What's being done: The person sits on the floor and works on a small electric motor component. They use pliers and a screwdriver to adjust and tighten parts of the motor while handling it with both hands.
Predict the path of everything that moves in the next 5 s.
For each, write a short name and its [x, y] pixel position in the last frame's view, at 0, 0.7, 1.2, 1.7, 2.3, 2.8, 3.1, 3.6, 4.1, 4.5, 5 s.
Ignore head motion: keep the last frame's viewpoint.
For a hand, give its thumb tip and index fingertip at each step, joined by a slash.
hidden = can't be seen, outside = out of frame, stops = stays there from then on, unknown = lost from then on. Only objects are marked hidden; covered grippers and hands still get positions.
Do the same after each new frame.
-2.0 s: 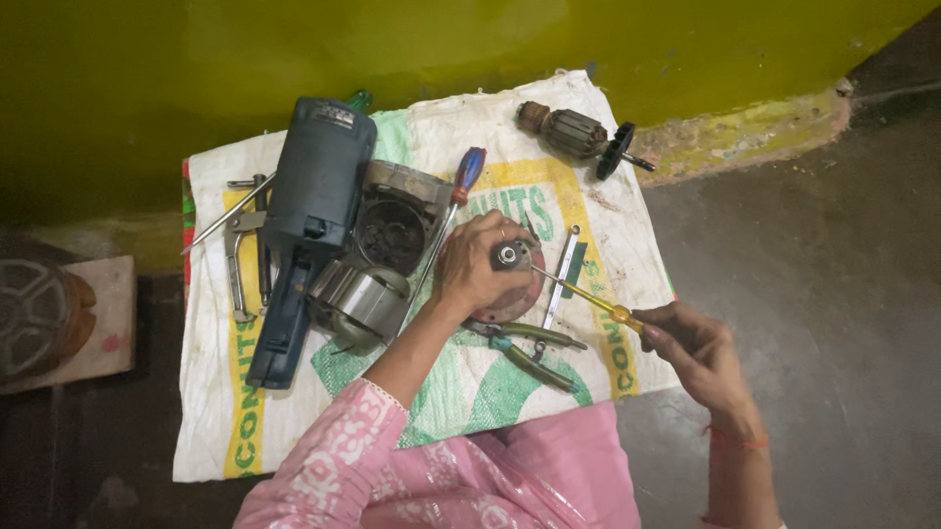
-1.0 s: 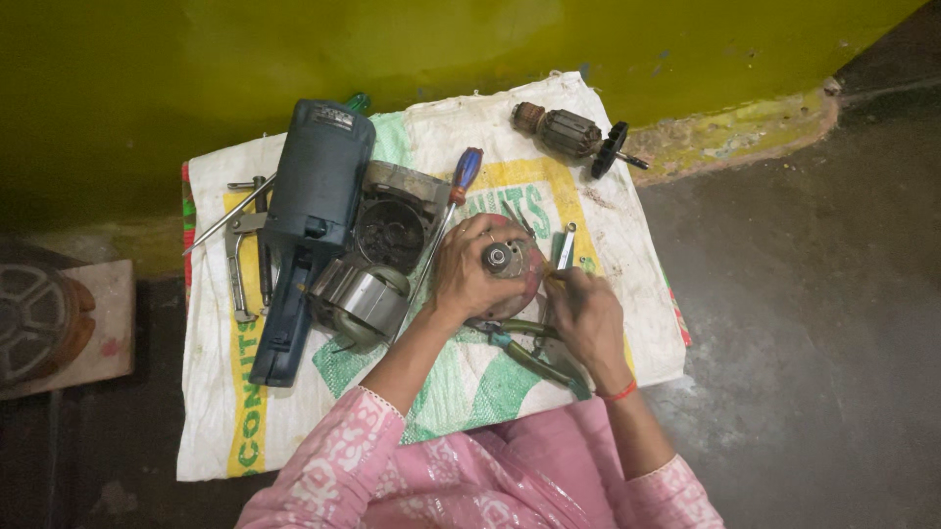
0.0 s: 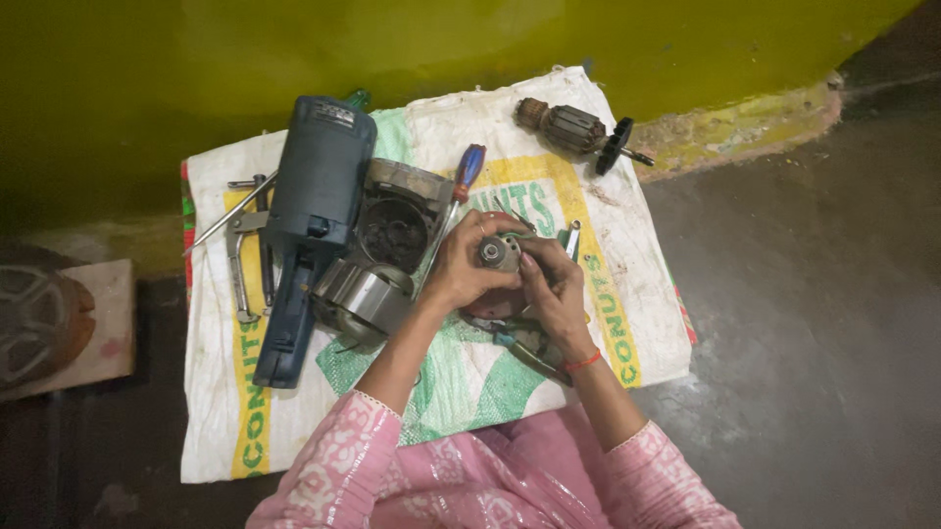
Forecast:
left hand: [516, 283]/[522, 230] [509, 272]/[511, 230] [511, 272]/[506, 230] [511, 273]/[506, 230] [516, 269]/[504, 224] [513, 273]/[505, 231] [516, 271]/[503, 225] [510, 271]/[501, 226] [506, 263]/[495, 220] stops
right hand: [525, 259]/[517, 246] [540, 272]/[551, 252] [613, 309]/[612, 299] [618, 338]/[625, 328] [627, 332]/[629, 323] [618, 342]/[611, 327] [613, 336]/[601, 320] [568, 374]/[566, 341] [607, 366]/[604, 335] [588, 351]/[584, 323] [585, 355]/[579, 327]

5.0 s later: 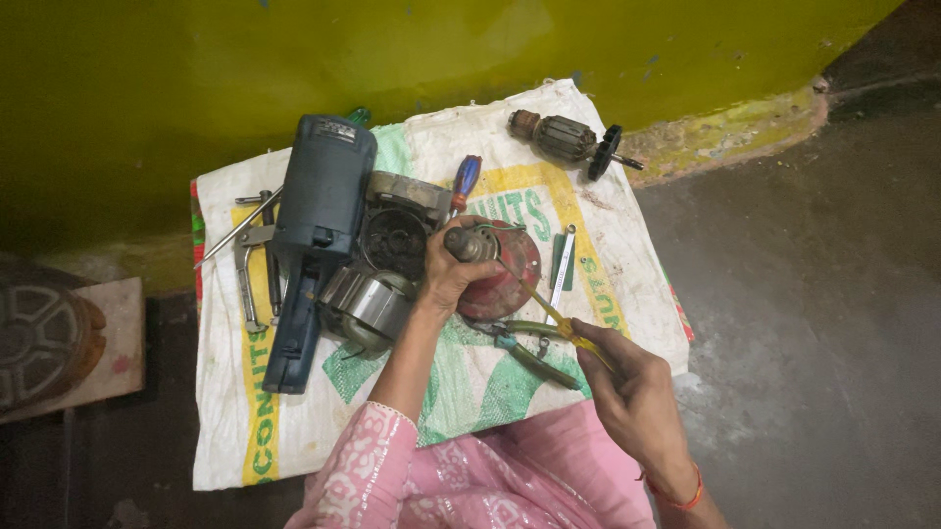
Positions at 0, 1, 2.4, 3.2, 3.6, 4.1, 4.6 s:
left hand: [501, 269]/[488, 224] [507, 275]/[494, 229] [505, 279]/[495, 234] [526, 300]/[523, 247] [523, 298]/[519, 250] [527, 301]/[522, 254] [519, 289]/[510, 252]
right hand: [582, 354]/[576, 327] [601, 339]/[589, 321] [583, 353]/[578, 333] [604, 356]/[594, 336] [586, 367]/[580, 346] [603, 360]/[596, 337] [591, 370]/[588, 351]

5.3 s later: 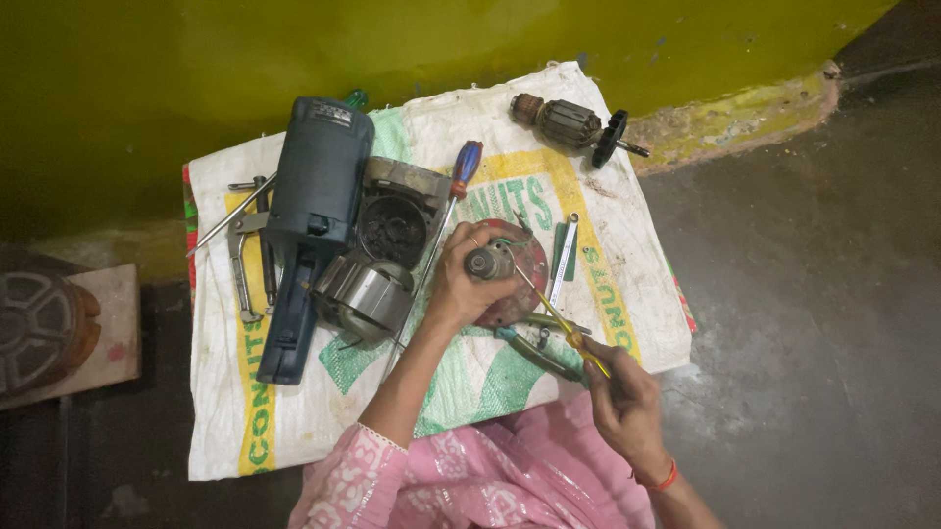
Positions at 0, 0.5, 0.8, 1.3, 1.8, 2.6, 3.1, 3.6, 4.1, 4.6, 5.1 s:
left hand: [518, 281]/[506, 240] [514, 282]/[500, 236] [507, 277]/[495, 229] [503, 278]/[494, 230] [501, 280]/[490, 235] [523, 290]/[523, 243] [522, 289]/[524, 241] [529, 287]/[515, 238] [521, 286]/[527, 235] [524, 286]/[526, 248] [526, 289]/[525, 249]
right hand: [592, 364]/[586, 344] [606, 361]/[601, 345] [602, 365]/[600, 344] [584, 356]/[584, 334] [563, 363]/[566, 346] [595, 364]/[590, 348] [592, 367]/[587, 350] [603, 363]/[598, 347] [597, 364]/[594, 346] [607, 361]/[603, 344] [613, 356]/[608, 341]

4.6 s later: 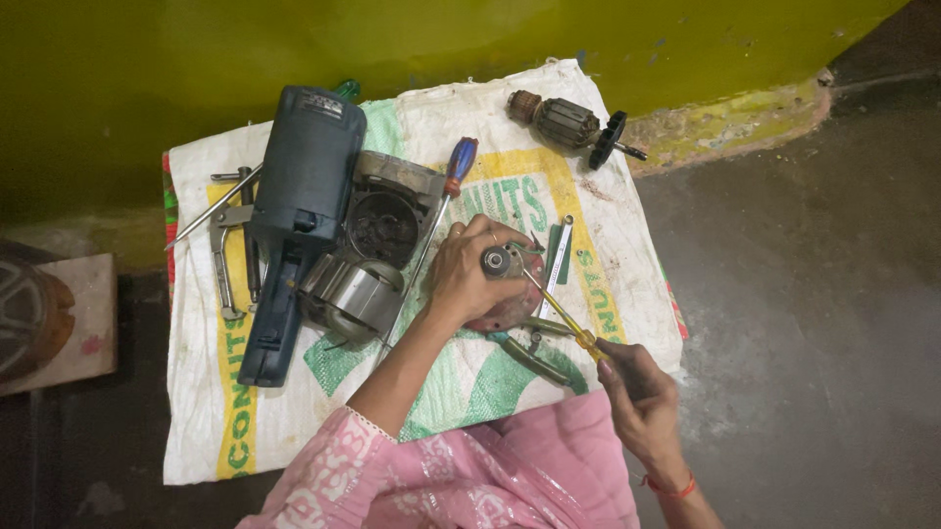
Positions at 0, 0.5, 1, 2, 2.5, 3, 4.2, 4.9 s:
left hand: [522, 288]/[526, 249] [524, 291]/[525, 251] [532, 288]/[524, 246] [534, 282]/[526, 247] [535, 279]/[519, 246] [532, 286]/[528, 248] [515, 287]/[514, 238] [503, 298]/[494, 250]
right hand: [604, 366]/[601, 348] [610, 361]/[605, 346] [622, 345]/[616, 329] [616, 357]/[610, 333] [618, 354]/[614, 333] [623, 352]/[618, 331] [664, 366]/[659, 341] [538, 239]/[524, 244]

